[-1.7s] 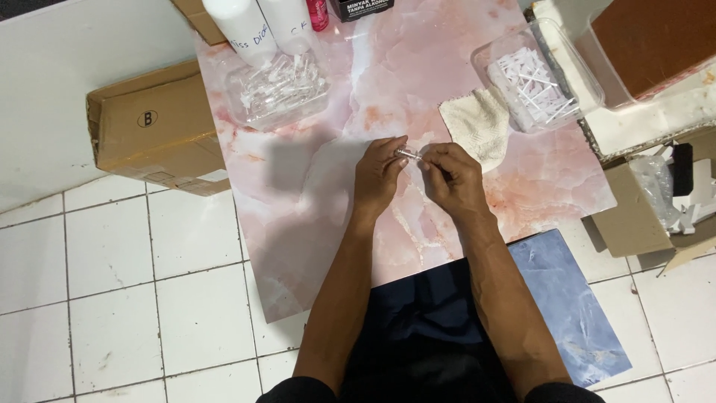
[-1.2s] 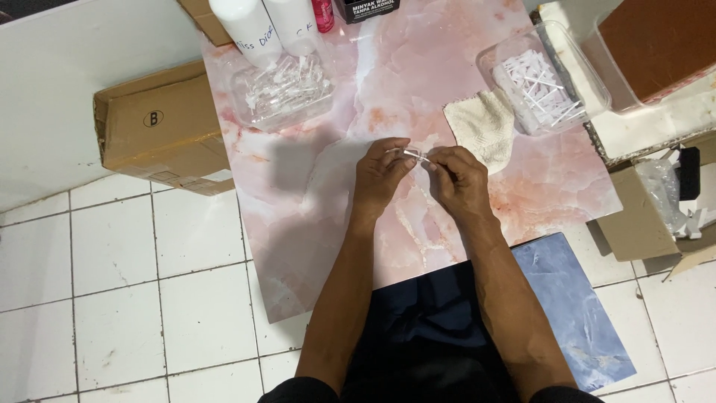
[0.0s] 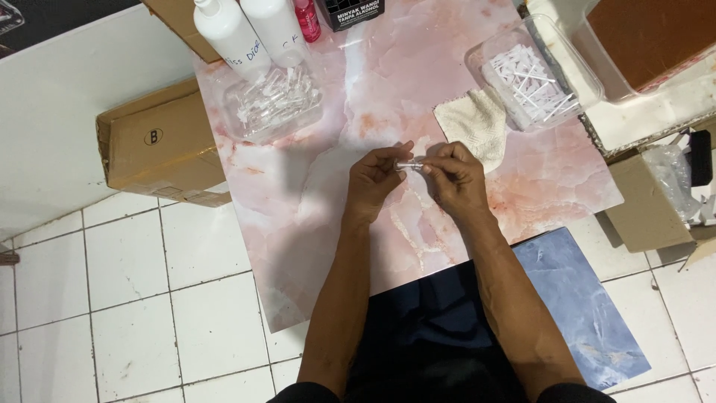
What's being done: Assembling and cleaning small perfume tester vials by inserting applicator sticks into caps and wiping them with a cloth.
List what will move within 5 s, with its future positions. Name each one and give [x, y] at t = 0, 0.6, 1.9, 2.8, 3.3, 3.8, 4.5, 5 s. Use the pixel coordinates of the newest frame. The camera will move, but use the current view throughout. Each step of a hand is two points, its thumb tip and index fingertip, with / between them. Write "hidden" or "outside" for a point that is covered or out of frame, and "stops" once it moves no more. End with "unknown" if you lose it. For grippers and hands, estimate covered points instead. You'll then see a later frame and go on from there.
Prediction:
left hand: [408, 173]/[405, 150] [405, 163]/[406, 152] [409, 170]/[411, 157] [402, 165]/[402, 154] [407, 164]/[406, 152] [406, 164]/[410, 159] [404, 169]/[405, 157] [402, 160]/[410, 165]

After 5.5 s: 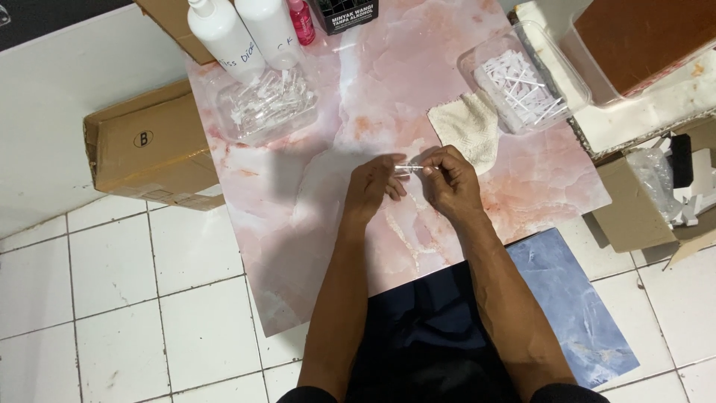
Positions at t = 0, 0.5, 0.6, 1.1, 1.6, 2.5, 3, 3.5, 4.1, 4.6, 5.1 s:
small clear glass vial: [401, 168] [394, 170] [394, 170] [399, 171] [381, 159] [385, 157] [385, 156] [384, 154] [379, 150] [375, 146] [361, 143]
white applicator stick: [416, 168] [416, 168] [417, 167] [415, 168] [409, 158] [378, 173] stops
cream wiping cloth: [467, 128] [467, 128] [467, 128] [467, 128] [467, 128] [454, 127] [393, 165] [400, 182] [398, 159] [434, 136] [472, 128]
left hand: [388, 159]/[405, 159] [401, 174]/[402, 162] [401, 174]/[403, 165] [399, 163]/[406, 162] [394, 162]/[384, 146] [397, 160]/[391, 144] [390, 161]/[388, 143] [389, 157]/[388, 141] [389, 168]/[382, 148] [383, 151]/[367, 132] [367, 147]/[358, 133]
right hand: [421, 165]/[418, 166] [425, 167]/[421, 169] [424, 167]/[420, 167] [419, 167]/[416, 167] [424, 161]/[422, 162] [443, 148]/[440, 153] [395, 168]/[392, 150] [393, 177]/[390, 173] [390, 152]/[392, 146] [425, 117]/[428, 114] [388, 165]/[386, 155]

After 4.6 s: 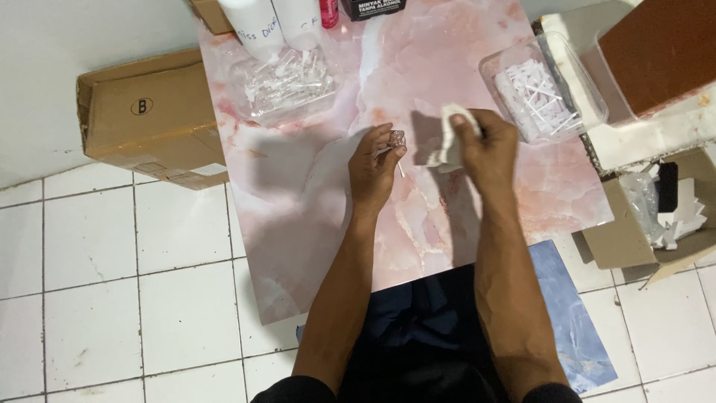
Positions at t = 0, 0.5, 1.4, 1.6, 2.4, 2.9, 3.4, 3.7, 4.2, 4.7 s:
small clear glass vial: [395, 141] [380, 136] [386, 149] [387, 149] [382, 147] [385, 141] [387, 155] [394, 153] [398, 148] [398, 148]
white applicator stick: [402, 169] [402, 169] [405, 140] [404, 140] [405, 140] [409, 140] [415, 141] [414, 140] [420, 142] [420, 142]
cream wiping cloth: [452, 138] [490, 136] stops
left hand: [402, 147]/[389, 126] [386, 141]/[379, 126] [396, 150]/[391, 144] [396, 149]/[390, 142] [395, 146]/[390, 139] [393, 143]/[384, 130] [400, 153]/[391, 142] [402, 157]/[391, 143] [420, 161]/[388, 134] [523, 87]/[526, 88]
right hand: [451, 117]/[453, 114] [404, 162]/[403, 151] [420, 150]/[420, 150] [420, 148]/[420, 150] [419, 149]/[419, 150] [419, 149]/[419, 149] [416, 151]/[417, 148] [420, 148]/[419, 150] [472, 166]/[467, 160] [556, 83]/[553, 73]

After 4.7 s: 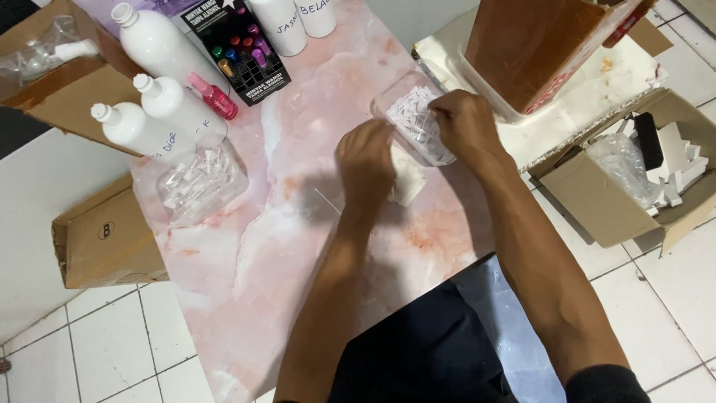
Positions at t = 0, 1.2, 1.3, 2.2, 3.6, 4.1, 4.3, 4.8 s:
small white cap with thin stem: hidden [385, 143] [366, 152] [297, 201] [282, 213] stops
left hand: [385, 134]/[393, 131] [389, 144]/[387, 138] [370, 158]/[363, 148] [284, 208]/[270, 196] [315, 221]/[303, 203] [313, 225]/[292, 207] [315, 221]/[296, 207] [310, 219]/[300, 211]
right hand: [432, 111]/[426, 103] [382, 135]/[386, 127] [360, 160]/[368, 142] [299, 192]/[302, 189] [289, 213]/[283, 215] [292, 211]/[288, 205] [289, 215]/[285, 214] [287, 215]/[285, 216]

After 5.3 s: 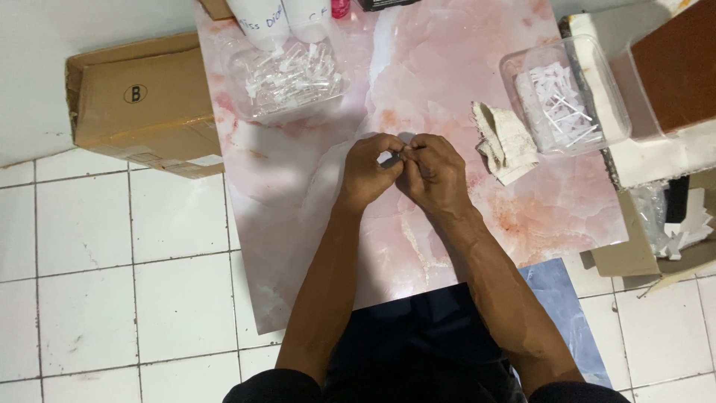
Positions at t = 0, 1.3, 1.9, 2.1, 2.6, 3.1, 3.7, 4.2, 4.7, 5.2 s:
small clear glass vial: [397, 157] [406, 140] [423, 139] [425, 139] [416, 142] [392, 136] [406, 144] [428, 156] stops
cream wiping cloth: [505, 143] [505, 143] [505, 143] [505, 143] [505, 143] [499, 125] [480, 130] [429, 151] [417, 142] [429, 148]
small white cap with thin stem: [404, 149] [391, 133] [406, 141] [406, 142] [402, 133] [395, 130] hidden hidden hidden hidden
left hand: [401, 160]/[402, 152] [401, 143]/[396, 120] [407, 145]/[408, 132] [408, 145]/[409, 132] [408, 144]/[404, 121] [402, 138]/[399, 120] [417, 147]/[412, 137] [426, 158]/[426, 154] [408, 147]/[411, 138] [422, 155]/[420, 152]
right hand: [407, 147]/[405, 155] [403, 159]/[417, 135] [429, 147]/[438, 125] [429, 146]/[437, 124] [416, 152]/[427, 135] [475, 136]/[490, 124] [496, 137]/[497, 136] [443, 149]/[425, 152] [420, 161]/[421, 142] [458, 142]/[433, 139]

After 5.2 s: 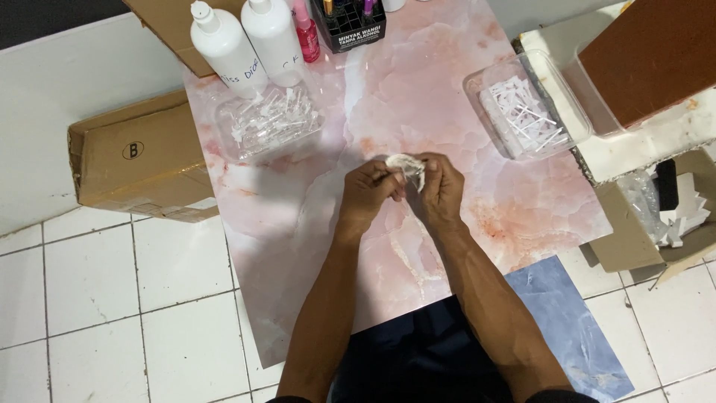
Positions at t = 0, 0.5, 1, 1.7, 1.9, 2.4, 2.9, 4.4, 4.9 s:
small clear glass vial: [402, 176] [398, 171] [382, 168] [380, 165] [380, 163] [394, 176] hidden hidden hidden
cream wiping cloth: [407, 168] [404, 162] [450, 157] [452, 167] [459, 149] [454, 156] [394, 171] [390, 156] [396, 176]
left hand: [400, 176]/[399, 173] [398, 177]/[397, 171] [382, 169]/[384, 159] [374, 165]/[374, 146] [376, 163]/[373, 147] [405, 175]/[402, 169] [376, 163]/[379, 156] [403, 166]/[398, 169] [398, 174]/[393, 166]
right hand: [429, 160]/[407, 160] [415, 167]/[403, 154] [439, 158]/[445, 150] [490, 142]/[468, 156] [476, 140]/[478, 152] [464, 133]/[456, 143] [391, 186]/[413, 200] [392, 163]/[395, 174] [402, 179]/[402, 159]

